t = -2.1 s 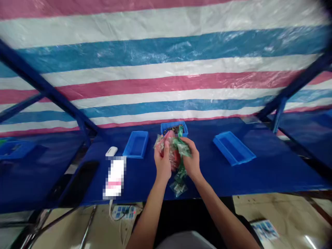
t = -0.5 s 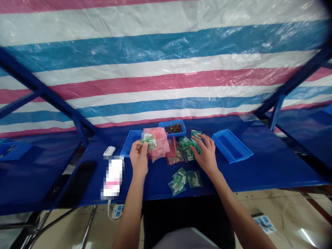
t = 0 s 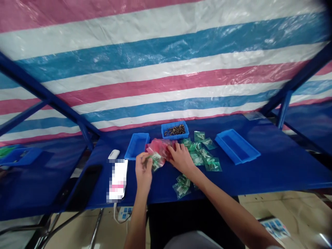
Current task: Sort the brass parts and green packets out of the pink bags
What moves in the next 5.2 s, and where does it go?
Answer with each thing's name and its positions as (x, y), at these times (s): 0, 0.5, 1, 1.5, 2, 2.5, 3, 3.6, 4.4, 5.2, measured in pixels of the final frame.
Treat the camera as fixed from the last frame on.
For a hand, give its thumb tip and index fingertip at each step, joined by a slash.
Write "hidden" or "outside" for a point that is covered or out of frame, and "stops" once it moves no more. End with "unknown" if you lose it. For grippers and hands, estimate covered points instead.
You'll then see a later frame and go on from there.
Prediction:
bunch of pink bags and green packets: (163, 151) (175, 151) (183, 150) (180, 151) (176, 154) (179, 158) (175, 159) (173, 159) (178, 159) (176, 158)
left hand: (151, 158)/(148, 154) (165, 166)/(156, 153) (191, 163)/(182, 144) (189, 155)/(188, 147) (176, 173)/(161, 156) (166, 164)/(162, 156) (162, 169)/(148, 161) (171, 172)/(157, 160) (174, 170)/(166, 152) (156, 155)/(157, 166)
right hand: (169, 158)/(168, 147) (196, 141)/(193, 135) (210, 151)/(209, 141) (208, 152)/(200, 142) (192, 152)/(188, 140) (197, 155)/(202, 139) (195, 146)/(193, 143) (185, 141)/(181, 139) (192, 152)/(196, 138) (197, 147)/(193, 140)

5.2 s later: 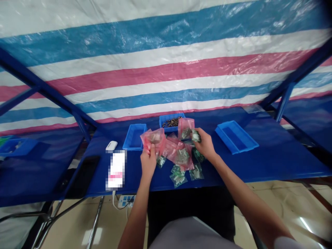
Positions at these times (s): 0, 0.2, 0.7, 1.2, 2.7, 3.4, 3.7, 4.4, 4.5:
small blue plastic bin: (172, 122) (172, 122) (172, 122) (172, 122) (172, 122) (172, 122) (172, 121) (178, 121) (177, 130)
bunch of pink bags and green packets: (174, 149) (176, 149) (175, 148) (173, 149) (179, 145) (178, 141) (179, 148) stops
heap of small brass parts: (171, 122) (171, 122) (171, 122) (171, 122) (171, 122) (171, 122) (173, 121) (179, 120) (178, 130)
left hand: (154, 146)/(155, 157) (154, 147)/(154, 158) (158, 159)/(157, 149) (153, 157)/(151, 148) (178, 180)/(173, 152) (170, 161)/(170, 146) (173, 155)/(172, 143) (166, 156)/(161, 142) (175, 155)/(164, 139)
right hand: (195, 139)/(191, 132) (203, 133)/(201, 128) (181, 155)/(182, 140) (169, 148)/(165, 140) (191, 159)/(192, 140) (197, 146)/(192, 140) (179, 127)/(179, 108) (184, 133)/(186, 109) (183, 140)/(183, 119)

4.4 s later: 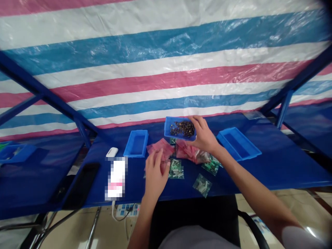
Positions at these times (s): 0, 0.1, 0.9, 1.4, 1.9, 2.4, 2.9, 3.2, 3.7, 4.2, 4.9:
small blue plastic bin: (180, 129) (179, 137) (179, 138) (181, 141) (186, 125) (173, 124) stops
heap of small brass parts: (182, 129) (181, 138) (179, 158) (179, 158) (179, 158) (179, 158) (170, 155) (171, 156) (175, 154) stops
left hand: (168, 163)/(163, 149) (177, 163)/(166, 146) (188, 162)/(177, 147) (186, 160)/(174, 148) (185, 161)/(177, 148) (173, 158)/(174, 149) (162, 160)/(160, 151) (162, 160)/(160, 152) (163, 161)/(162, 152) (163, 160)/(162, 152) (163, 160)/(154, 149)
right hand: (186, 140)/(188, 116) (185, 147)/(185, 126) (191, 152)/(181, 153) (193, 152)/(183, 157) (190, 136)/(199, 114) (179, 130)/(180, 114) (164, 164)/(166, 151) (163, 156)/(167, 155) (182, 129)/(184, 136) (189, 131)/(191, 138) (157, 154)/(154, 153)

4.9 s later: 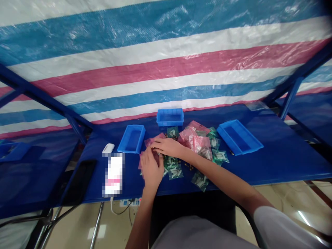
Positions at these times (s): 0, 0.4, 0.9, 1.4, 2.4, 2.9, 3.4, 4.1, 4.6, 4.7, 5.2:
pink plastic bag: (200, 145) (199, 144) (197, 143) (213, 141) (199, 186) (188, 200) (150, 202) (131, 142) (123, 146) stops
left hand: (160, 155)/(151, 145) (162, 156)/(158, 146) (168, 156)/(159, 143) (160, 157)/(151, 145) (188, 179)/(191, 180) (185, 199)/(186, 195) (157, 185)/(159, 181) (131, 146)/(135, 145) (134, 149)/(138, 140) (143, 162)/(147, 152) (157, 173)/(151, 163)
right hand: (154, 150)/(151, 149) (172, 136)/(168, 133) (192, 151)/(202, 137) (213, 146)/(216, 135) (194, 182)/(195, 186) (197, 199)/(194, 195) (187, 217)/(184, 216) (194, 210)/(190, 203) (190, 226)/(182, 217) (191, 193)/(185, 191) (199, 139)/(196, 135)

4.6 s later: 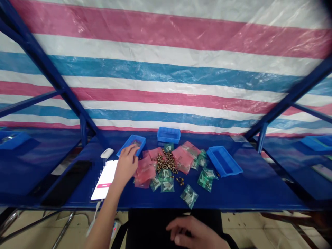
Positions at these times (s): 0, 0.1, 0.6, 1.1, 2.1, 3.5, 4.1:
pink plastic bag: (182, 159) (182, 159) (182, 163) (181, 180) (132, 148) (134, 149) (134, 149)
small green packet: (189, 196) (189, 196) (189, 196) (189, 196) (189, 195) (187, 197) (224, 151)
left hand: (135, 155)/(140, 148) (141, 168)/(146, 160) (150, 182)/(148, 170) (163, 191)/(155, 174) (129, 149)/(133, 146) (169, 194)/(170, 185) (162, 183)/(163, 181)
right hand: (176, 238)/(169, 230) (180, 202)/(175, 201) (191, 156)/(189, 152) (189, 175)/(186, 175) (198, 193)/(194, 192) (189, 202)/(188, 200) (226, 156)/(225, 154)

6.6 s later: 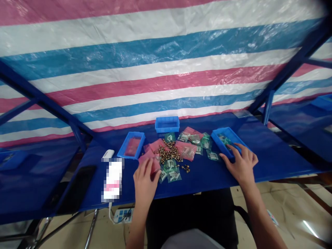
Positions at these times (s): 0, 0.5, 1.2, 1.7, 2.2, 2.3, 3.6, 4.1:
pink plastic bag: (149, 161) (135, 166) (177, 180) (130, 149) (132, 146) stops
left hand: (158, 170)/(153, 160) (125, 171)/(127, 170) (179, 190)/(179, 183) (131, 152)/(128, 150) (128, 150)/(132, 146) (129, 149)/(133, 147) (154, 175)/(158, 168) (154, 173)/(155, 167)
right hand: (222, 153)/(229, 146) (234, 160)/(234, 150) (182, 185)/(182, 182) (189, 176)/(185, 182) (189, 176)/(184, 182) (188, 176)/(184, 182) (220, 159)/(213, 155) (225, 155)/(231, 148)

